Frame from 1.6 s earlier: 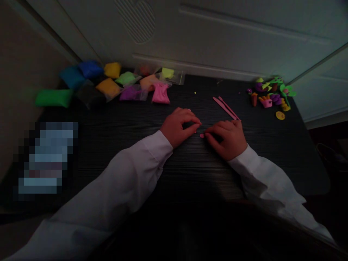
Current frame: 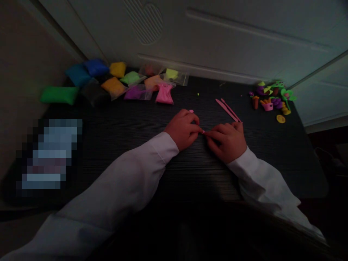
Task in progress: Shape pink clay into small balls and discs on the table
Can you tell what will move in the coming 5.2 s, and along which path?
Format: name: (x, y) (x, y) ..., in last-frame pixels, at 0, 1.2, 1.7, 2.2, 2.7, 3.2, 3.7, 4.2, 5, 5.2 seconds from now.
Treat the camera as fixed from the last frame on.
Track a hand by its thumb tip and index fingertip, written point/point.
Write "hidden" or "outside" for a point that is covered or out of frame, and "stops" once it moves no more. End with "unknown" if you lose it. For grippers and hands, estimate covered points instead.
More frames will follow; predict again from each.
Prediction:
small pink clay piece: (216, 149) (216, 149) (216, 149) (216, 149) (215, 148) (215, 149) (215, 149) (215, 149) (225, 132) (209, 116)
left hand: (199, 131)/(204, 132) (200, 132)/(204, 133) (200, 132)/(204, 133) (200, 132)/(205, 132) (202, 131)/(205, 131) (202, 131)/(204, 130) (202, 131)/(204, 130) (202, 131)/(204, 131) (201, 128)/(204, 126) (197, 121)/(201, 120)
right hand: (210, 138)/(204, 134) (209, 139)/(205, 135) (212, 137)/(208, 133) (225, 157)/(220, 146) (223, 161)/(216, 149) (222, 161)/(216, 150) (222, 161)/(216, 150) (222, 162)/(215, 150) (226, 134)/(224, 132) (213, 118)/(210, 118)

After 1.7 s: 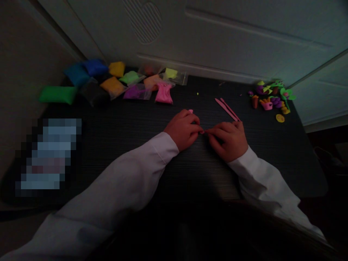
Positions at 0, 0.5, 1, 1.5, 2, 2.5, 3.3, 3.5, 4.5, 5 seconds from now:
small pink clay piece: hidden (216, 148) (215, 147) (215, 149) (215, 148) (215, 148) (224, 131) (209, 115) (202, 118) (203, 119)
left hand: (199, 131)/(204, 132) (200, 132)/(204, 132) (202, 131)/(204, 130) (202, 131)/(204, 130) (202, 130)/(204, 130) (202, 131)/(204, 130) (201, 127)/(204, 125) (196, 120)/(201, 119) (200, 119)/(205, 117) (205, 123)/(210, 126)
right hand: (212, 136)/(207, 132) (225, 156)/(220, 145) (222, 160)/(216, 148) (222, 160)/(215, 149) (221, 161)/(215, 149) (221, 161)/(215, 149) (226, 133)/(224, 131) (213, 118)/(210, 117) (206, 130)/(201, 116) (208, 126)/(205, 120)

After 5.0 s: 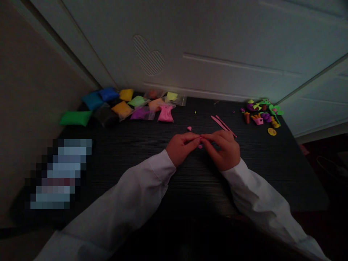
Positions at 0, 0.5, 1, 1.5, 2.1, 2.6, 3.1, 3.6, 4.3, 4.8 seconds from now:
left hand: (202, 140)/(207, 142) (203, 142)/(202, 138) (201, 139)/(201, 139) (202, 140)/(202, 139) (203, 141)/(204, 137) (203, 141)/(203, 137) (204, 142)/(203, 142) stops

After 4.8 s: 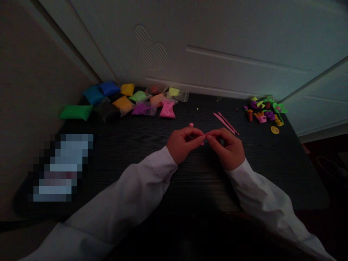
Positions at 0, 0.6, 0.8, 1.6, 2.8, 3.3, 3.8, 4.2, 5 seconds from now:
right hand: (210, 139)/(206, 137) (209, 139)/(207, 137) (209, 139)/(207, 136) (210, 138)/(211, 133) (210, 138)/(208, 133) (209, 139)/(207, 135) (209, 139)/(207, 138) (210, 138)/(207, 136) (220, 134)/(216, 138)

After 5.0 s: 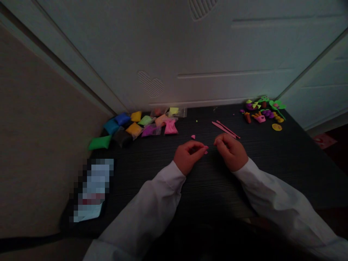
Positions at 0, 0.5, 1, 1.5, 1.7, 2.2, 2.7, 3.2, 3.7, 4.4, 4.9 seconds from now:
right hand: (218, 142)/(215, 146) (219, 143)/(220, 148) (221, 140)/(220, 146) (221, 139)/(220, 144) (219, 140)/(223, 135) (219, 142)/(224, 137) (219, 144)/(223, 139) (219, 146)/(221, 141) (217, 147)/(219, 145) (209, 150)/(207, 147) (210, 148)/(210, 145)

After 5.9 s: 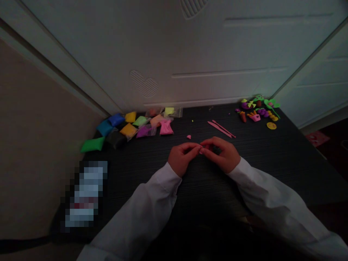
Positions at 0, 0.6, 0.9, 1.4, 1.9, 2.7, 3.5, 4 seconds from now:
left hand: (201, 148)/(203, 147) (200, 150)/(204, 147) (200, 149)/(204, 147) (201, 150)/(203, 148) (200, 149)/(202, 146) (199, 148)/(199, 143) (192, 148)/(194, 145) (194, 152)/(196, 151)
right hand: (203, 152)/(201, 146) (204, 149)/(201, 146) (204, 149)/(201, 148) (204, 150)/(201, 145) (206, 149)/(204, 147) (206, 148)/(204, 147) (210, 149)/(207, 146) (210, 151)/(207, 148)

